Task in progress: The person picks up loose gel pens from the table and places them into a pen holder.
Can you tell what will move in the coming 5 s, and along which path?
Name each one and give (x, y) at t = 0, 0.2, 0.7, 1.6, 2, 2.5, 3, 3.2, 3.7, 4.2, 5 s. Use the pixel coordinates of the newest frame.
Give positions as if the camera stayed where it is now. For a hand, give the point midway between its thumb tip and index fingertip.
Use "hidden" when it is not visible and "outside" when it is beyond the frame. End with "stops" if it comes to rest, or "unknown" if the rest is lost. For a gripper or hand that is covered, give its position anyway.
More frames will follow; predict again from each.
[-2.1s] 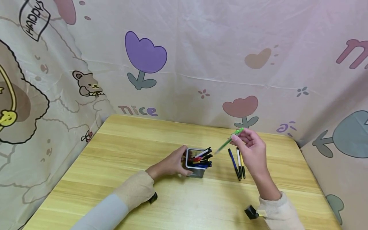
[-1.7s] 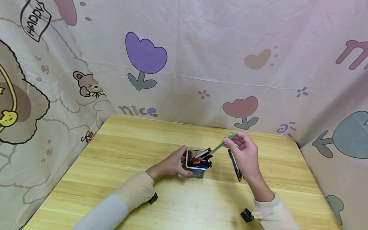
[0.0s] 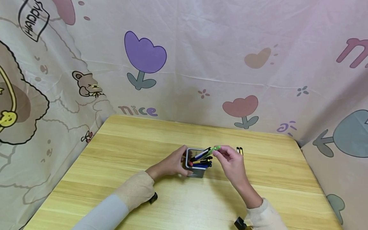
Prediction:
yellow and black gel pen: (241, 151) (241, 151) (241, 151) (241, 151) (241, 151) (241, 151) (241, 151) (241, 151) (241, 151) (247, 163) (249, 164)
right hand: (211, 153) (210, 154) (208, 157) (205, 160) (206, 160) (214, 156) (232, 148) (237, 147) (242, 151) (240, 155) (242, 158)

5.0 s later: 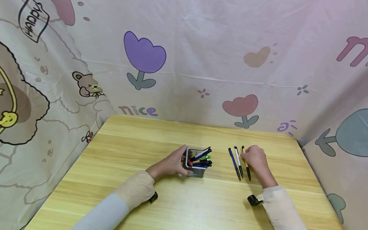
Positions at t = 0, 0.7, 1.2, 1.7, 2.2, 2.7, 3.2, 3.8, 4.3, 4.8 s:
yellow and black gel pen: (246, 163) (245, 159) (237, 150) (231, 142) (226, 141) (218, 145) (212, 150) (208, 154) (206, 155) (202, 158)
right hand: (242, 157) (241, 150) (235, 142) (233, 136) (229, 137) (220, 142) (215, 149) (211, 155) (209, 157) (207, 159)

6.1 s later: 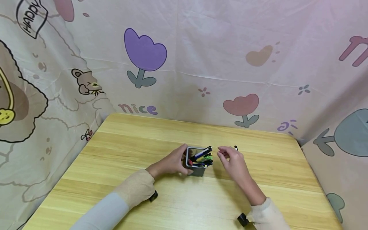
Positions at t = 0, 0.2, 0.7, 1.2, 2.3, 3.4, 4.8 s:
white and black gel pen: (236, 148) (236, 148) (236, 148) (238, 163) (245, 163) (231, 147) (214, 148)
right hand: (216, 152) (221, 150) (234, 148) (234, 150) (238, 149) (231, 137) (220, 144)

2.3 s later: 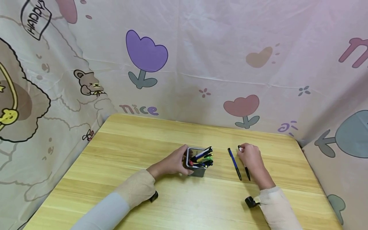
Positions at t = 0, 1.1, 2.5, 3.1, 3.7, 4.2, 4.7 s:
white and black gel pen: (244, 163) (230, 147) (214, 148) (209, 152) (205, 155) stops
right hand: (238, 150) (231, 137) (220, 144) (213, 150) (209, 155) stops

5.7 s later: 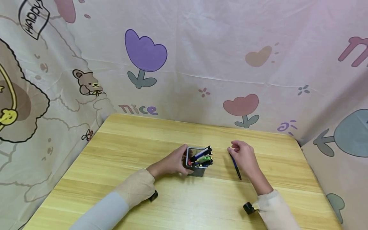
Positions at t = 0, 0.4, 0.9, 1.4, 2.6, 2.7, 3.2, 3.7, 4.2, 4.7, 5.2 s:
blue and black gel pen: (235, 164) (235, 163) (235, 163) (235, 164) (229, 150) (228, 149) (228, 146) (218, 151) (209, 160) (205, 163) (201, 163)
right hand: (227, 147) (229, 153) (228, 156) (229, 158) (228, 140) (229, 139) (232, 138) (223, 148) (214, 161) (208, 165) (202, 166)

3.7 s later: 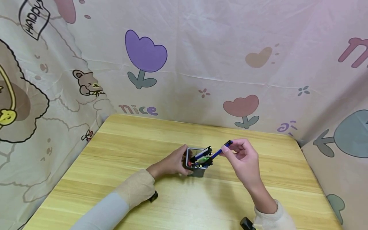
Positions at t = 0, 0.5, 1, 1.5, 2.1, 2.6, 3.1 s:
blue and black gel pen: (219, 152) (209, 160) (205, 163) (201, 164) stops
right hand: (223, 149) (214, 161) (208, 166) (202, 167) stops

